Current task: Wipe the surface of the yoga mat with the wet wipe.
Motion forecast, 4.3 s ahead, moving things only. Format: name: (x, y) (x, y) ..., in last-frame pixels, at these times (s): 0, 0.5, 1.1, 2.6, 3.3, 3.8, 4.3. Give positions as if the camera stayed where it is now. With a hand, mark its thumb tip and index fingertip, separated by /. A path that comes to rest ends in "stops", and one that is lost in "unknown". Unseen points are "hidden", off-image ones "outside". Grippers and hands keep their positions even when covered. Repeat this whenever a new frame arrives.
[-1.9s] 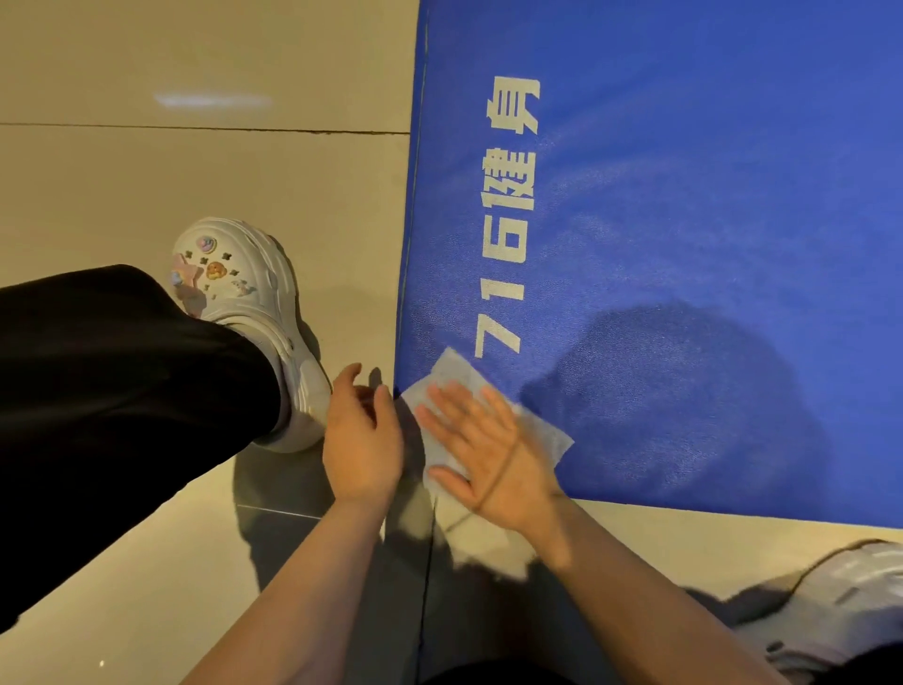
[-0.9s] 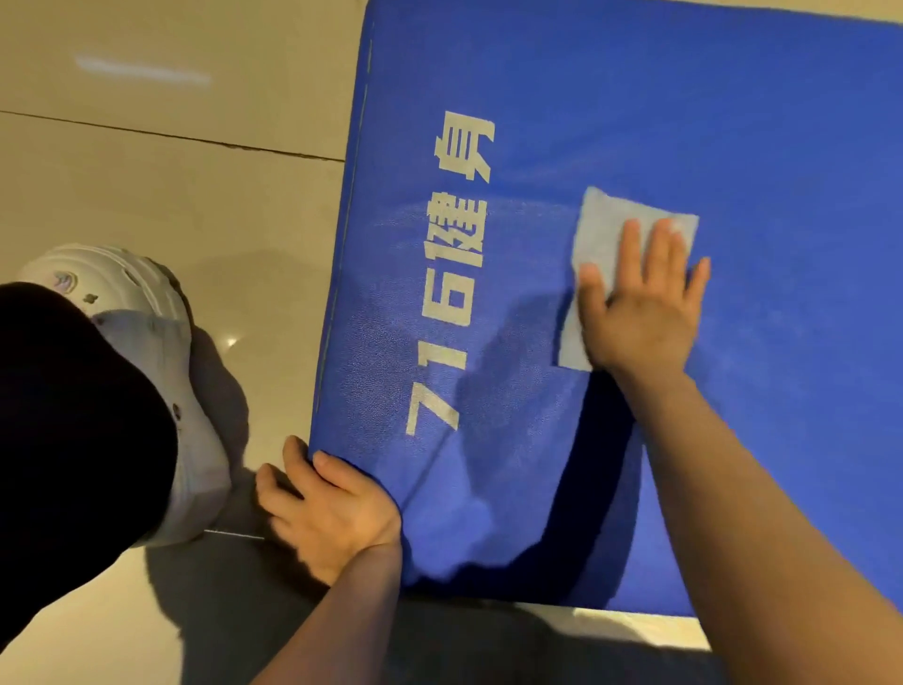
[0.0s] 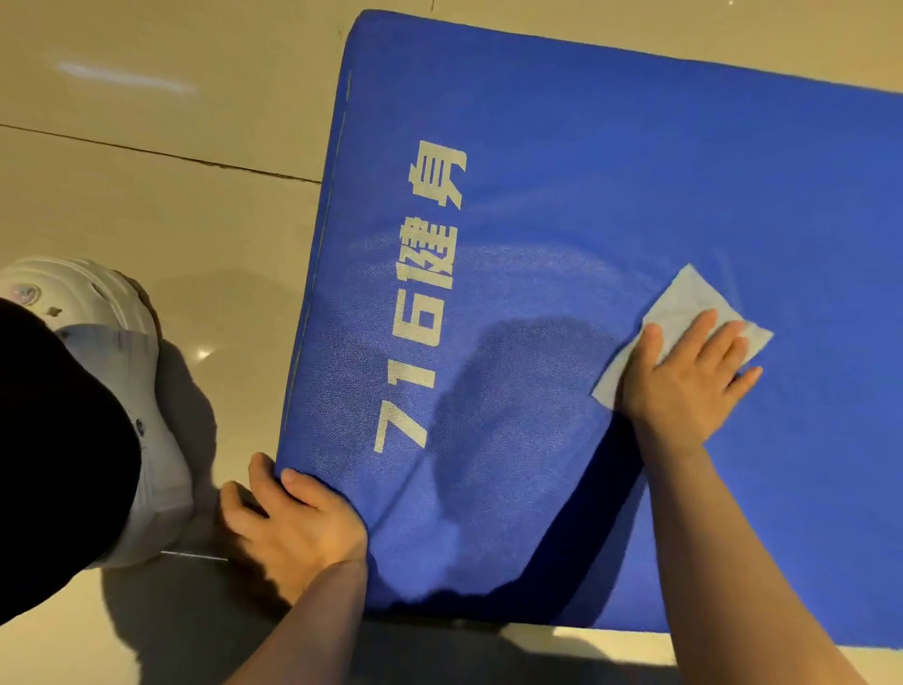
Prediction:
white wet wipe: (680, 343) (445, 286) (392, 251) (389, 392) (498, 349) (484, 372) (484, 372)
left hand: (287, 474)/(262, 457) (290, 473)/(262, 457) (292, 473)/(265, 458) (292, 459)/(260, 454) (299, 451)/(286, 455) (337, 513)/(307, 469) outside
right hand: (655, 332)/(710, 324) (408, 289)/(420, 234) (354, 253)/(359, 193) (345, 402)/(366, 342) (430, 345)/(477, 305) (576, 492)/(559, 495) outside

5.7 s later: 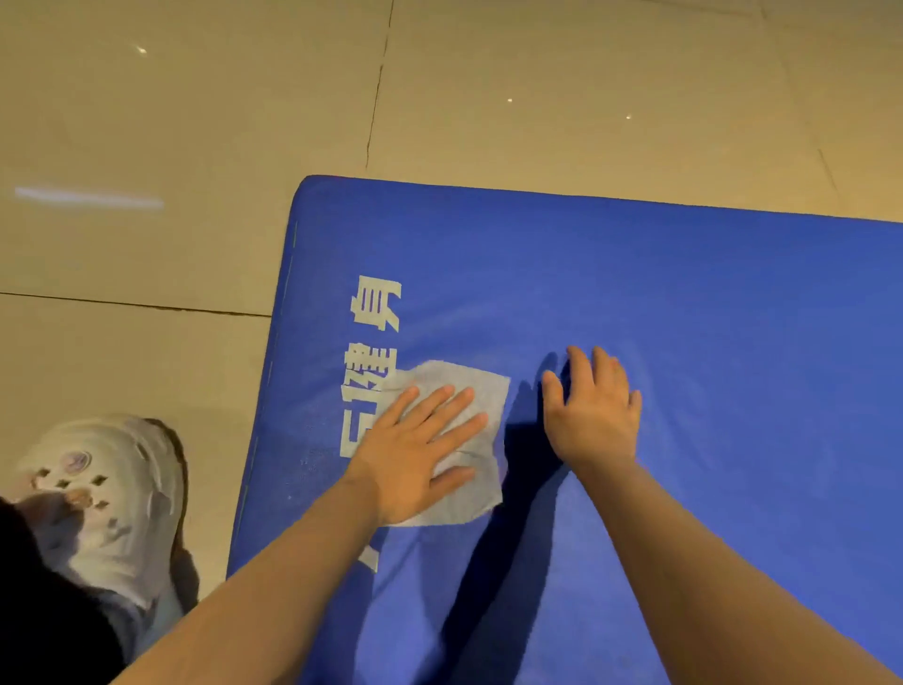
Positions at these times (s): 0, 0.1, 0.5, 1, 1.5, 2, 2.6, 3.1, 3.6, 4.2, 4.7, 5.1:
white wet wipe: (440, 441) (386, 376) (345, 225) (536, 256) (319, 235) (586, 254) (332, 269) (555, 306) (400, 302) (348, 363) (538, 459) (539, 486)
left hand: (462, 457)/(464, 418) (419, 383)/(411, 348) (373, 205)/(347, 174) (567, 262)/(575, 232) (345, 224)/(319, 200) (610, 278)/(623, 251) (383, 274)/(363, 251) (573, 332)/(587, 311) (451, 318)/(445, 284) (400, 391)/(400, 350) (574, 499)/(583, 458) (457, 543)/(454, 497)
right hand: (552, 375)/(576, 350) (542, 367)/(571, 341) (539, 370)/(572, 351) (543, 367)/(576, 346) (539, 368)/(572, 347) (543, 369)/(573, 348) (541, 366)/(573, 347) (616, 445)/(643, 421) (612, 443)/(638, 417) (614, 443)/(640, 416) (629, 442)/(637, 414) (520, 482)/(525, 450)

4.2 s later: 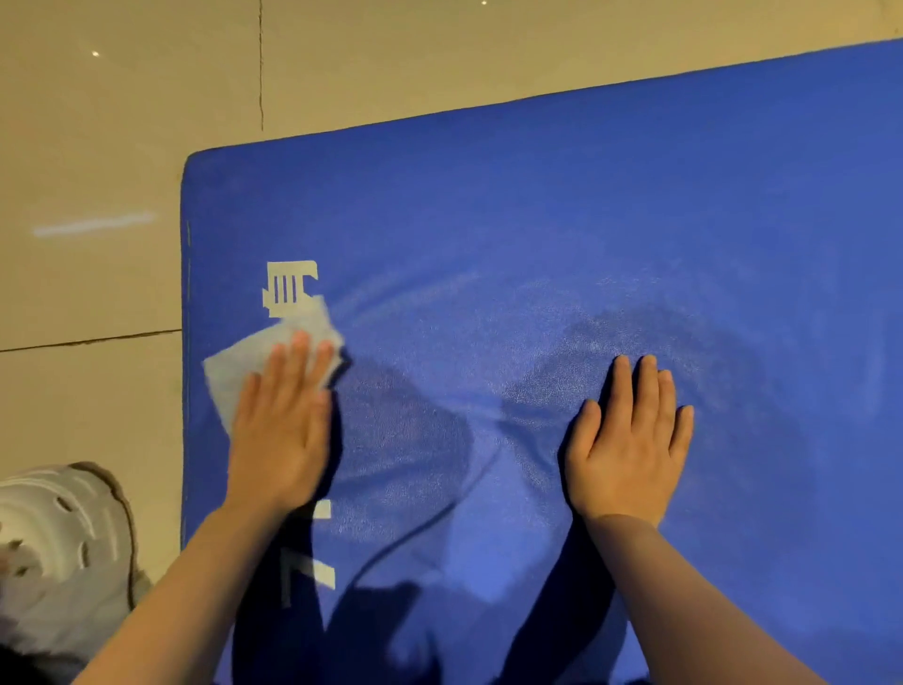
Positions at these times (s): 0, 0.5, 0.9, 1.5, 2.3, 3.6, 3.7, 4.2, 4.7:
white wet wipe: (275, 367) (518, 433) (513, 474) (592, 440) (484, 609) (465, 535) (329, 610) (337, 490) (276, 545)
left hand: (328, 392)/(328, 342) (556, 478)/(566, 425) (413, 558)/(408, 503) (359, 593)/(334, 526) (351, 593)/(333, 527) outside/(181, 671) outside outside outside/(185, 641)
right hand: (599, 404)/(631, 363) (615, 401)/(628, 361) (480, 476)/(488, 432) (525, 445)/(566, 411) (411, 632)/(453, 560) (401, 579)/(433, 508) (285, 667)/(307, 577) (286, 523)/(316, 444) (247, 606)/(238, 542)

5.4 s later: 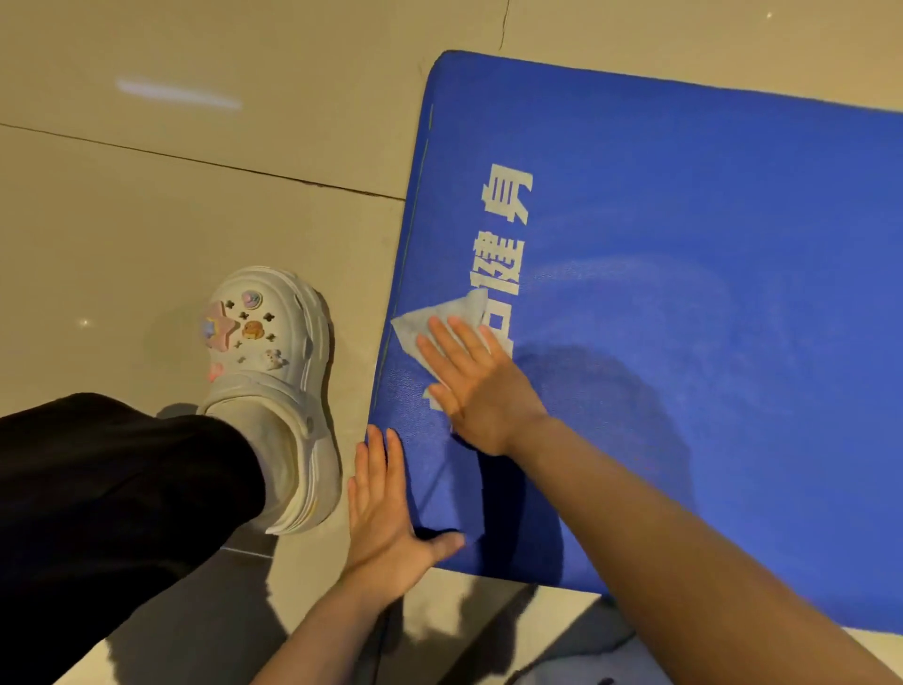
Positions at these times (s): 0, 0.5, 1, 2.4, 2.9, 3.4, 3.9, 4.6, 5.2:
white wet wipe: (451, 343) (482, 503) (418, 451) (731, 615) hidden hidden hidden hidden hidden
blue yoga mat: (656, 339) (656, 339) (656, 339) outside outside outside outside outside outside
left hand: (468, 532)/(383, 423) (344, 518)/(340, 494) (344, 487)/(350, 462) (609, 652)/(558, 558) unknown
right hand: (438, 382)/(435, 348) (444, 540)/(458, 484) (393, 486)/(403, 439) (656, 656)/(693, 532) unknown

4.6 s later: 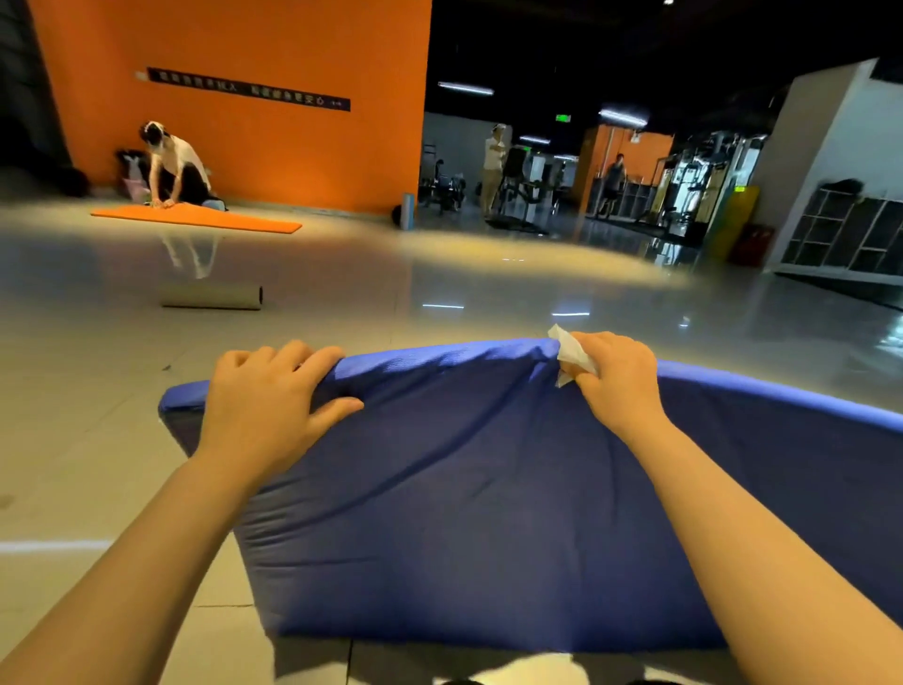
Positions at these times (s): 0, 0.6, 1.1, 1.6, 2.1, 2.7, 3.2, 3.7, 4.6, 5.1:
white wet wipe: (570, 354) (583, 382) (555, 394) (617, 430) (531, 356) (437, 356) (461, 515) (457, 536) (482, 558) (469, 526)
blue yoga mat: (543, 494) (537, 513) (527, 525) (513, 542) (479, 488) (459, 473) (456, 458) (454, 485) (457, 482) (478, 480)
left hand: (359, 398)/(332, 369) (354, 375)/(304, 369) (316, 406)/(320, 353) (305, 419)/(345, 359) (306, 364)/(339, 323) (314, 462)/(303, 391) (387, 614)/(371, 543) (383, 622)/(370, 564) (403, 644)/(404, 595) (419, 608)/(416, 557)
right hand: (586, 372)/(567, 362) (577, 380)/(614, 392) (555, 407)/(543, 358) (612, 432)/(592, 395) (531, 368)/(520, 336) (458, 370)/(430, 350) (472, 537)/(448, 513) (448, 556)/(440, 556) (495, 577)/(477, 562) (486, 531)/(478, 528)

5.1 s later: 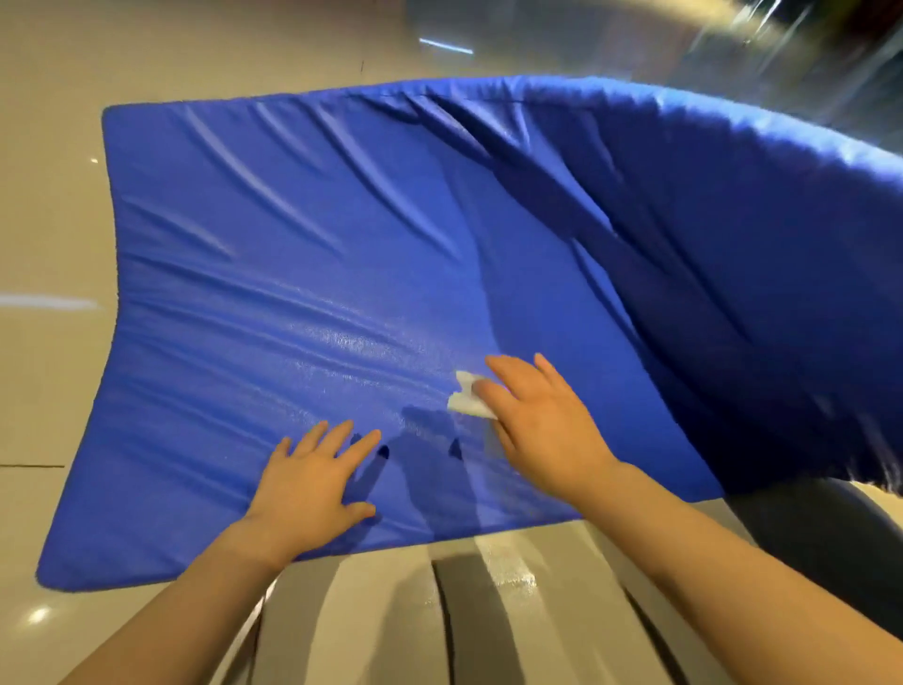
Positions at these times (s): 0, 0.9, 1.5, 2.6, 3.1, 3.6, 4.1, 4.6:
white wet wipe: (474, 395) outside outside (746, 95) (616, 211) (507, 507) (521, 535) (632, 491)
blue yoga mat: (494, 311) (654, 325) outside (635, 319) (538, 361) (463, 426) (450, 425) (479, 450)
left hand: (379, 502)/(379, 422) (665, 207)/(718, 73) outside (563, 188)/(566, 102) (477, 315)/(484, 228) (351, 648)/(358, 533) (351, 600)/(332, 566) (279, 661)/(251, 547)
right hand: (506, 410)/(489, 397) outside outside (812, 148)/(787, 69) (635, 231)/(619, 199) (484, 577)/(479, 522) (506, 620)/(495, 548) (645, 563)/(627, 520)

